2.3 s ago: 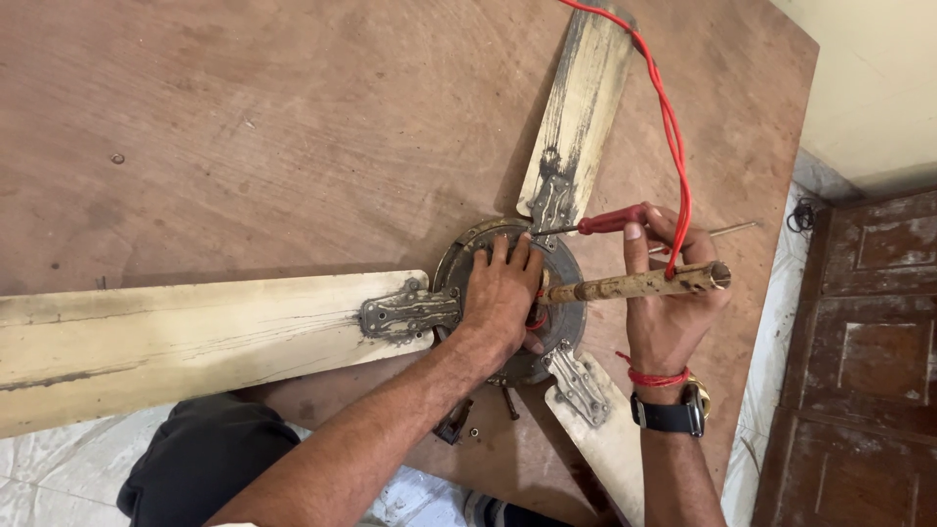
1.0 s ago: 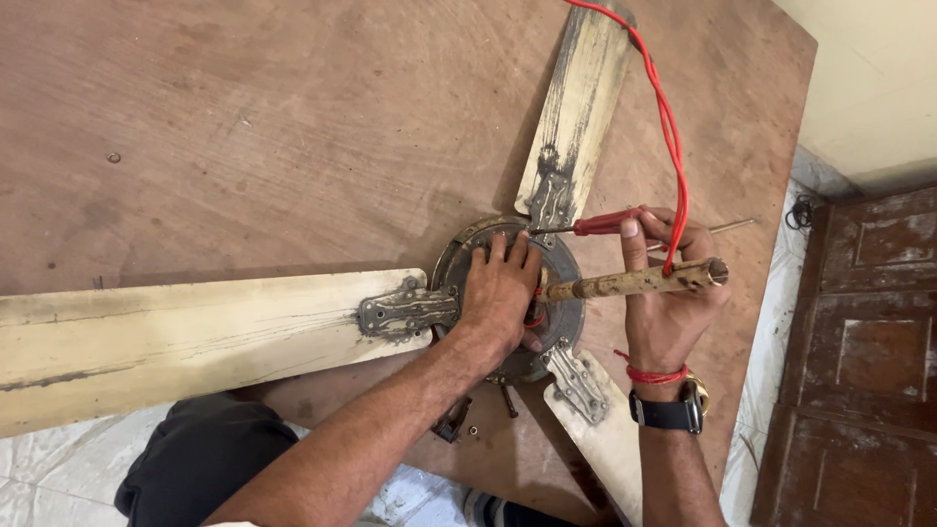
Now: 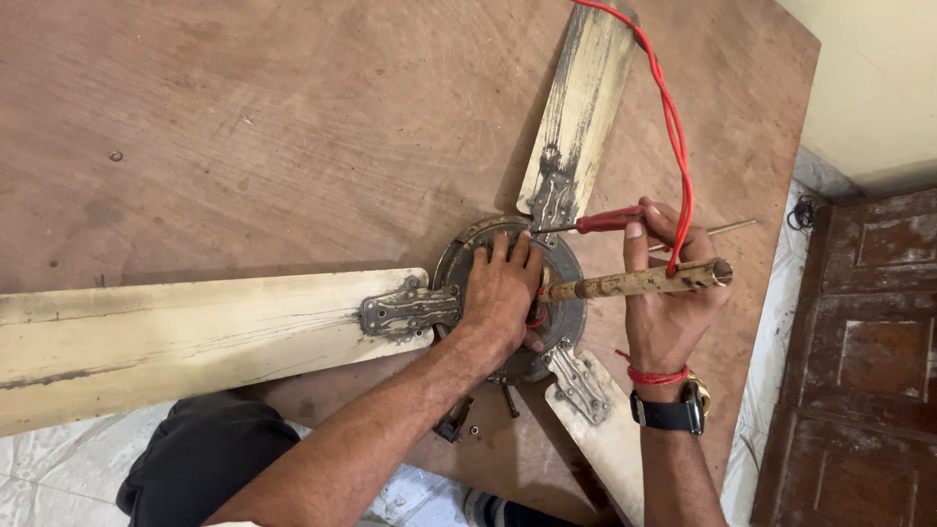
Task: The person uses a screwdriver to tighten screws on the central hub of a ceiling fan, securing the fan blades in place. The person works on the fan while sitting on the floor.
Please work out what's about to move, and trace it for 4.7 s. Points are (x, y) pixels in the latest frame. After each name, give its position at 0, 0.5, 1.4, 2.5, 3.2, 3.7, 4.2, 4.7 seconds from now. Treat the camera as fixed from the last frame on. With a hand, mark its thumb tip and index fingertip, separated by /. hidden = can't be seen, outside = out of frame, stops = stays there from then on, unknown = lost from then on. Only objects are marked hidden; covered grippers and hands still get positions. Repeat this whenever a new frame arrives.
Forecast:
right hand: (636, 227)/(651, 209) (629, 225)/(649, 211) (631, 229)/(652, 209) (626, 230)/(649, 215) stops

